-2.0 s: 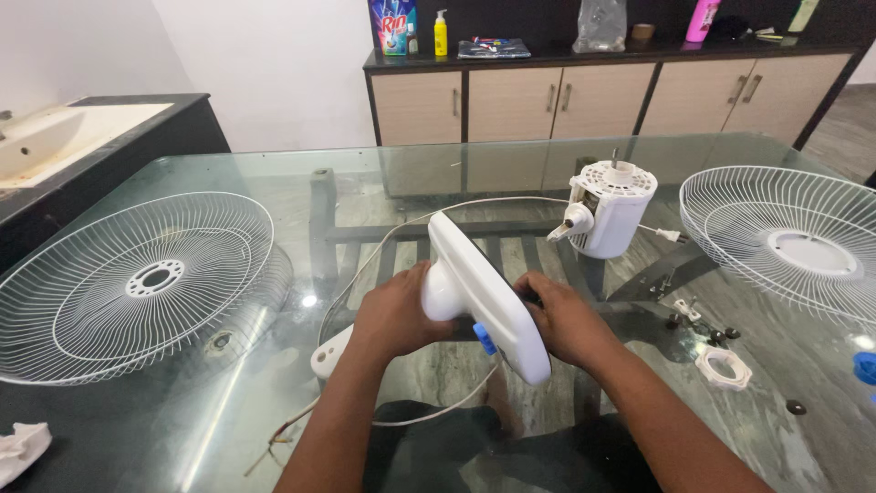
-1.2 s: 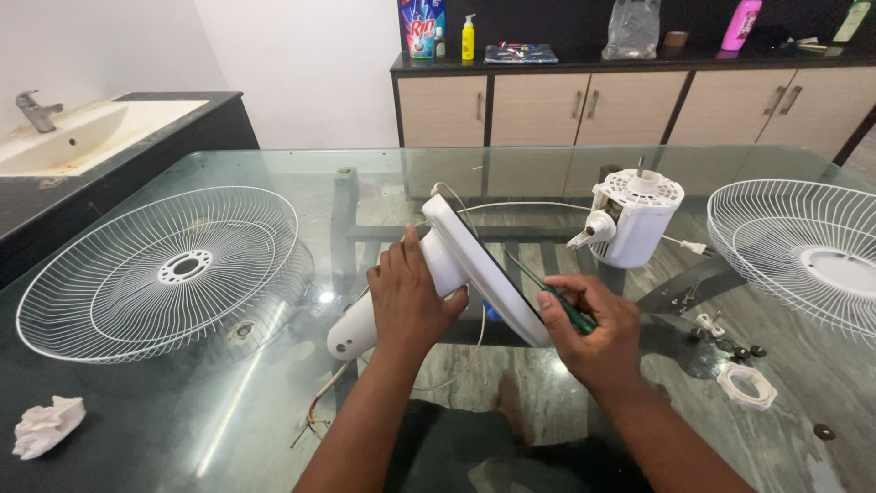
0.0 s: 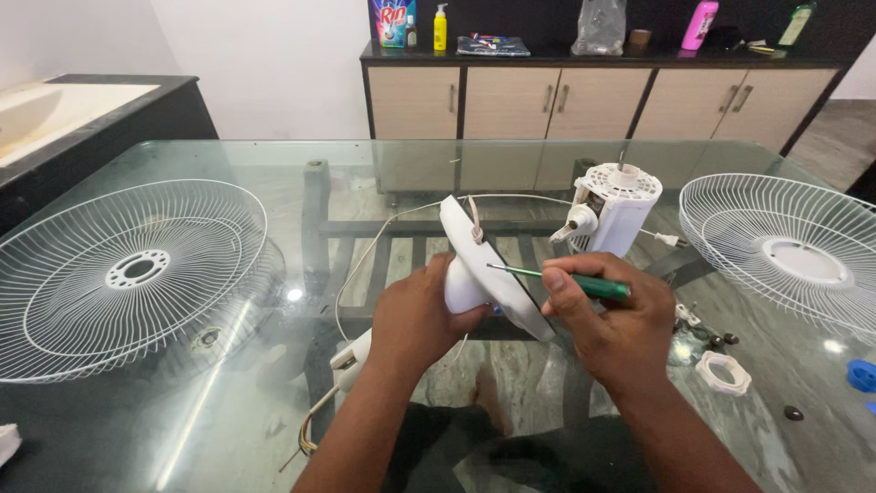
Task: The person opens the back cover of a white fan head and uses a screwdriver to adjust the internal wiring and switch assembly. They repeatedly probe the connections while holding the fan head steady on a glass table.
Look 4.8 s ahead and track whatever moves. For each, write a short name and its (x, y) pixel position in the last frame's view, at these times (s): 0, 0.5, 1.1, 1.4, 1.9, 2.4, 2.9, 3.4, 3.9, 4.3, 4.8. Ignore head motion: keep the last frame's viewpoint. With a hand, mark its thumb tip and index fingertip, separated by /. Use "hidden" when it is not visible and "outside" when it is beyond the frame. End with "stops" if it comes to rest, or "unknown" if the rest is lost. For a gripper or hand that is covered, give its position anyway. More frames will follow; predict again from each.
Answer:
white fan base housing with stem: (476, 273) (491, 273) (481, 269) (486, 266) (490, 275) (492, 275) (492, 282) (489, 279) (490, 274) (490, 280) (474, 249)
black vented cover plate: (501, 262) (521, 262) (509, 249) (529, 259) (537, 249) (536, 253) (552, 262) (545, 268) (546, 262) (552, 262) (596, 247)
green-handled screwdriver: (572, 282) (570, 256) (510, 300) (502, 313) (610, 283) (620, 296) (627, 288) (612, 283) (615, 274) (618, 284) (657, 276)
left hand: (490, 313)/(454, 261) (503, 317)/(462, 282) (506, 309)/(462, 276) (492, 315)/(460, 277) (501, 321)/(461, 271) (504, 317)/(462, 270) (499, 317)/(462, 270) (498, 317)/(459, 267) (498, 313)/(461, 263) (494, 319)/(460, 266) (455, 289)/(437, 252)
right hand: (553, 272)/(552, 272) (543, 244)/(551, 247) (493, 302)/(495, 270) (490, 332)/(484, 291) (559, 298)/(574, 278) (563, 299)/(580, 293) (581, 280)/(596, 260) (568, 281)/(573, 263) (571, 275)/(583, 258) (574, 275)/(591, 269) (627, 256)/(640, 264)

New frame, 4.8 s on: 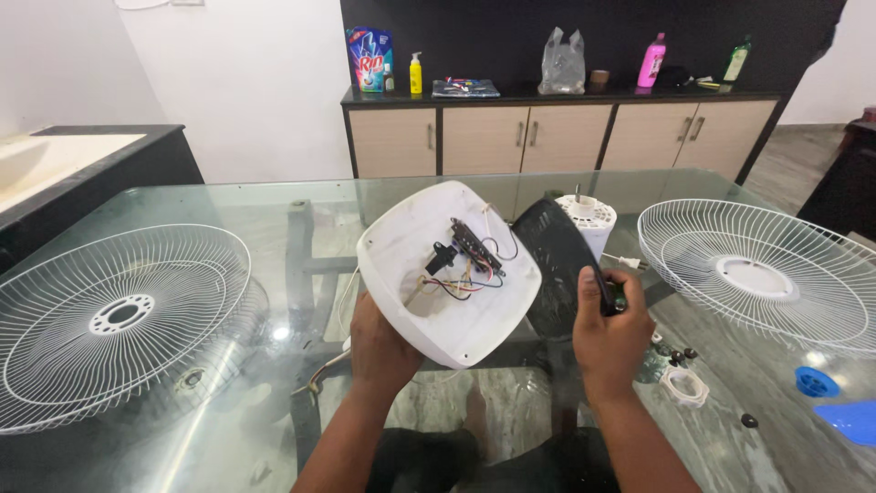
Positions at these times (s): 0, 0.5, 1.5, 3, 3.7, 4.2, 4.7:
white fan base housing with stem: (445, 274) (380, 237) (356, 235) (384, 260) (408, 266) (458, 297) (460, 296)
black vented cover plate: (558, 267) (547, 281) (567, 261) (643, 247) (657, 246) (659, 251) (742, 273)
green-handled screwdriver: (615, 292) (631, 292) (649, 300) (682, 306) (694, 309) (690, 311) (749, 324)
left hand: (429, 313)/(410, 279) (398, 308)/(395, 293) (385, 308)/(377, 292) (413, 325)/(393, 297) (412, 324)/(388, 288) (423, 328)/(410, 281) (417, 330)/(406, 281)
right hand: (586, 274)/(600, 281) (609, 273)/(613, 275) (610, 299)/(657, 267) (613, 285)/(697, 281) (635, 287)/(706, 285) (636, 287)/(707, 287) (706, 287)/(776, 310)

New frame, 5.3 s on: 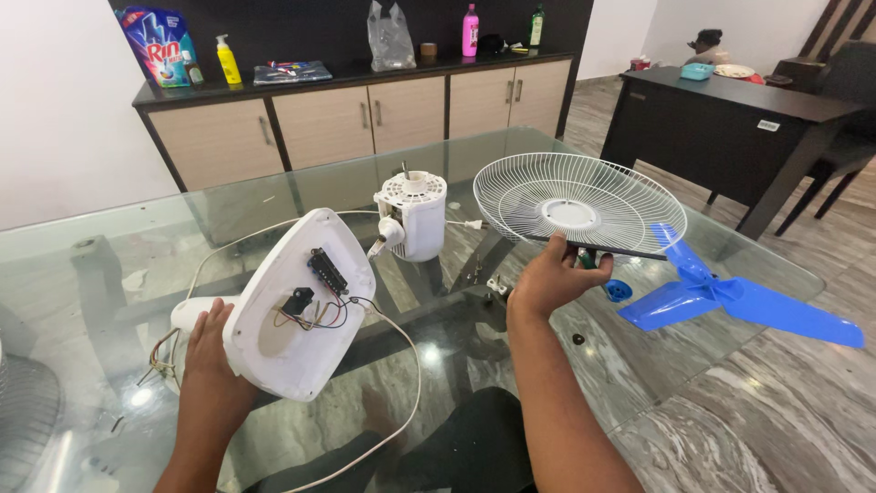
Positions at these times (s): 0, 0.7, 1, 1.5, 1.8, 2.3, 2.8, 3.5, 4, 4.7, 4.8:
green-handled screwdriver: (586, 259) (603, 266) (601, 259) (608, 254) (453, 277) (410, 265) (399, 270) (393, 269) (401, 288) (420, 293) (415, 291)
left hand: (265, 359)/(230, 309) (253, 354)/(223, 311) (249, 350)/(221, 314) (223, 337)/(205, 309) (163, 338)/(182, 310) (198, 333)/(199, 303) (202, 342)/(180, 299) (170, 335)/(194, 309) (200, 354)/(129, 313) (145, 329)/(169, 308) (154, 345)/(47, 305)
right hand: (562, 234)/(606, 250) (564, 244)/(630, 263) (562, 241)/(627, 262) (558, 235)/(648, 248) (432, 256)/(430, 256) (397, 274)/(406, 271) (396, 284)/(392, 260) (401, 276)/(388, 266) (380, 280)/(385, 278) (403, 270)/(389, 264) (399, 272)/(387, 270)

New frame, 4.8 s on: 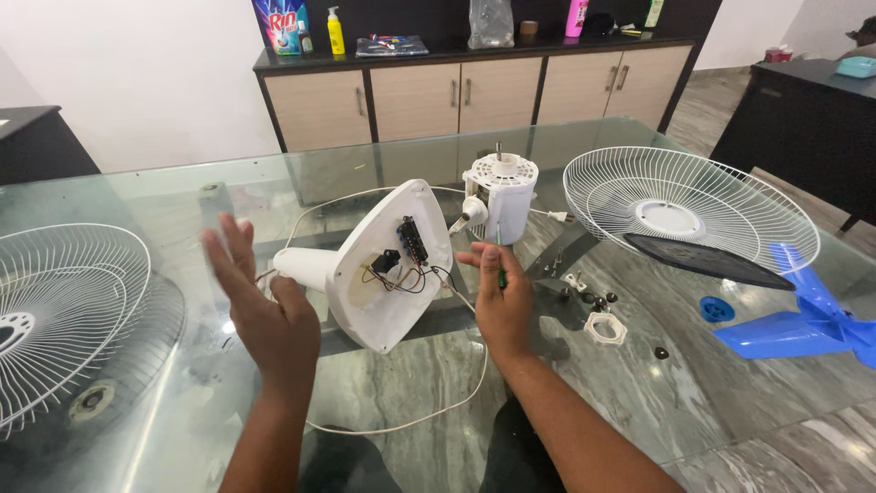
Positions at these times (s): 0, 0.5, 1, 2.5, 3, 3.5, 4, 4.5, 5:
white fan base housing with stem: (386, 266) (386, 266) (386, 266) (365, 271) (364, 270) (369, 270) (374, 270) (381, 273) (390, 278)
green-handled screwdriver: (501, 270) (525, 255) (497, 263) (486, 270) (458, 276) (454, 282) (452, 280) (455, 267) (467, 252)
left hand: (276, 277)/(205, 229) (517, 289)/(511, 236) (470, 184)/(440, 131) (332, 277)/(334, 244) (334, 280)/(343, 246) (340, 287)/(347, 247) (342, 291)/(351, 250) (347, 292)/(358, 257) (352, 301)/(363, 259)
right hand: (489, 249)/(475, 246) (540, 273)/(522, 224) (472, 252)/(476, 258) (467, 266)/(477, 259) (444, 286)/(441, 260) (443, 284)/(449, 267) (440, 275)/(437, 261) (451, 274)/(447, 241) (459, 260)/(460, 230)

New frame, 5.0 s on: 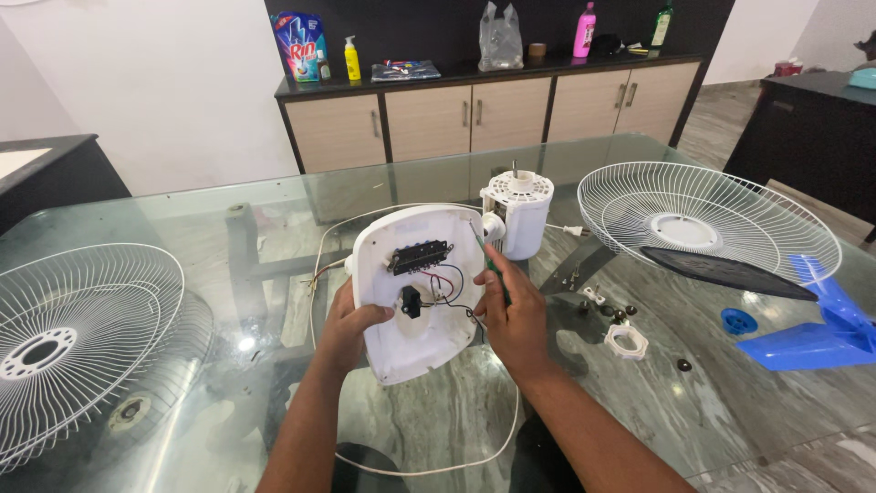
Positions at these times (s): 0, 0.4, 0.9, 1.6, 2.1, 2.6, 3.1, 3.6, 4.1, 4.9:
green-handled screwdriver: (494, 267) (496, 266) (508, 256) (508, 219) (498, 225) (505, 226) (484, 223) (482, 225) (495, 253) (497, 273)
right hand: (488, 276)/(487, 247) (490, 272)/(489, 243) (498, 256)/(493, 235) (499, 220)/(492, 219) (504, 241)/(493, 219) (496, 231)/(507, 221) (489, 233)/(505, 233) (493, 222)/(490, 237) (502, 262)/(494, 269) (484, 281)/(488, 266)

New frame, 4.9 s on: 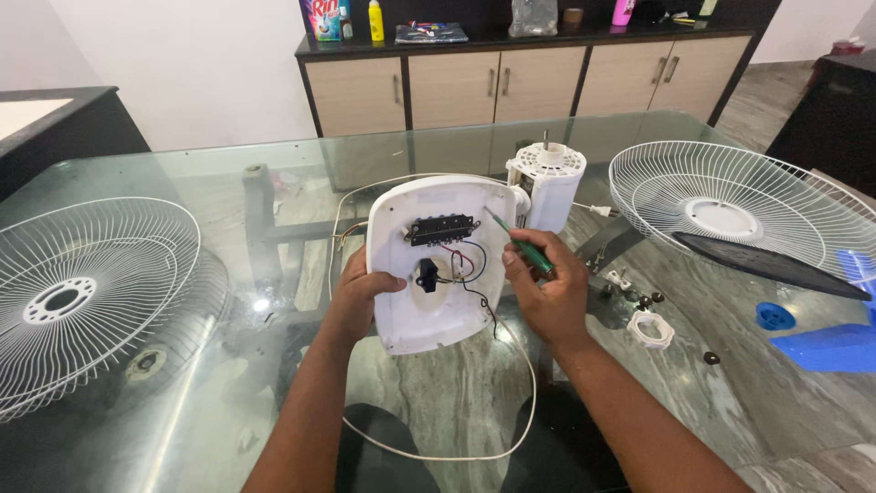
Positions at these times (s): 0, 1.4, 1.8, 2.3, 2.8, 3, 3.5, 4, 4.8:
white fan base housing with stem: (439, 263) (443, 262) (440, 263) (441, 265) (444, 263) (444, 264) (444, 260) (442, 261) (457, 281)
green-handled screwdriver: (521, 245) (515, 257) (520, 256) (521, 257) (523, 256) (525, 258) (526, 256) (528, 255) (544, 253)
left hand: (397, 284)/(407, 244) (411, 253)/(409, 240) (402, 247)/(407, 239) (399, 248)/(407, 232) (401, 249)/(408, 234) (402, 246)/(407, 236) (401, 247)/(407, 237) (394, 252)/(397, 227) (401, 264)/(419, 236)
right hand: (507, 252)/(512, 237) (504, 255)/(503, 243) (512, 253)/(508, 239) (514, 252)/(509, 239) (516, 254)/(511, 242) (517, 256)/(511, 245) (519, 254)/(513, 243) (520, 253)/(514, 245) (525, 249)/(522, 223)

